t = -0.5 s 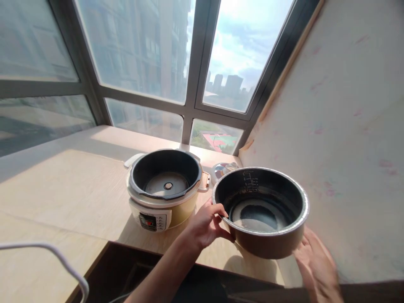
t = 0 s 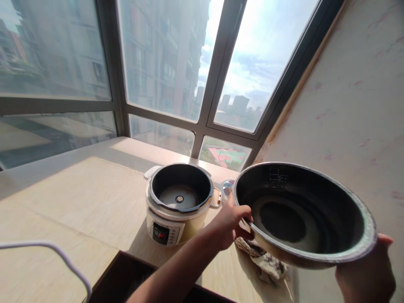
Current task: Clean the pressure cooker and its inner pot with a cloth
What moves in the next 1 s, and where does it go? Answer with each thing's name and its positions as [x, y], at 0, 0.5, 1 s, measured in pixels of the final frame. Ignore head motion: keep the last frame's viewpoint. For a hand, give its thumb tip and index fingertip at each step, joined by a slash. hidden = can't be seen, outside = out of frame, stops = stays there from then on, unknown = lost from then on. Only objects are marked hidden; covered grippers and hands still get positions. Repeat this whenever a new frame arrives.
dark metal inner pot: [302, 215] [258, 172] [185, 163]
left hand: [253, 220]/[252, 200] [209, 176]/[209, 155] [156, 163]/[152, 156]

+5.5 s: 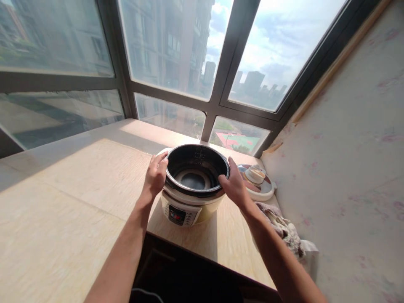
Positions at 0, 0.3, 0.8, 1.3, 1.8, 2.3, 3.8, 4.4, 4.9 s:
round cooker lid with handle: [255, 181] [255, 181] [255, 181] [255, 181] [251, 178] [251, 179] [268, 164] [231, 157] [214, 159]
right hand: [221, 175]/[224, 155] [221, 173]/[226, 154] [258, 183]/[255, 174] [270, 183]/[267, 176] [254, 174]/[258, 169] [249, 170]/[253, 169] [272, 148]/[277, 150] [231, 128]/[239, 133] unknown

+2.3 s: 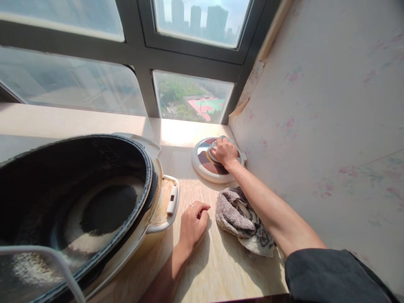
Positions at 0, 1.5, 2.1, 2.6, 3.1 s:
round cooker lid with handle: [217, 159] [229, 142] [118, 173] [86, 185] [58, 195]
left hand: [202, 212]/[210, 211] [205, 210]/[210, 209] outside unknown
right hand: [213, 148]/[218, 145] [231, 114]/[240, 115] [26, 77]/[118, 94] unknown

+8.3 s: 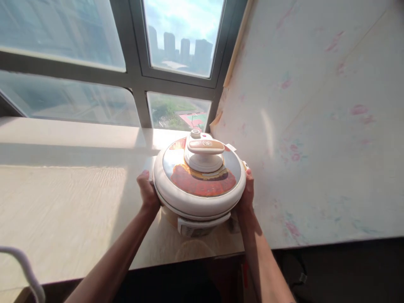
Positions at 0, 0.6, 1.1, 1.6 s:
white and gold pressure cooker body: [198, 215] [209, 209] [204, 206] [198, 211]
round cooker lid with handle: [199, 173] [211, 170] stops
left hand: [148, 167]/[158, 171] [163, 160]/[171, 167] [155, 166]/[174, 165] [121, 197]/[136, 197]
right hand: [247, 170]/[235, 164] [253, 171]/[246, 166] [241, 215]/[244, 216] [146, 234]/[145, 238]

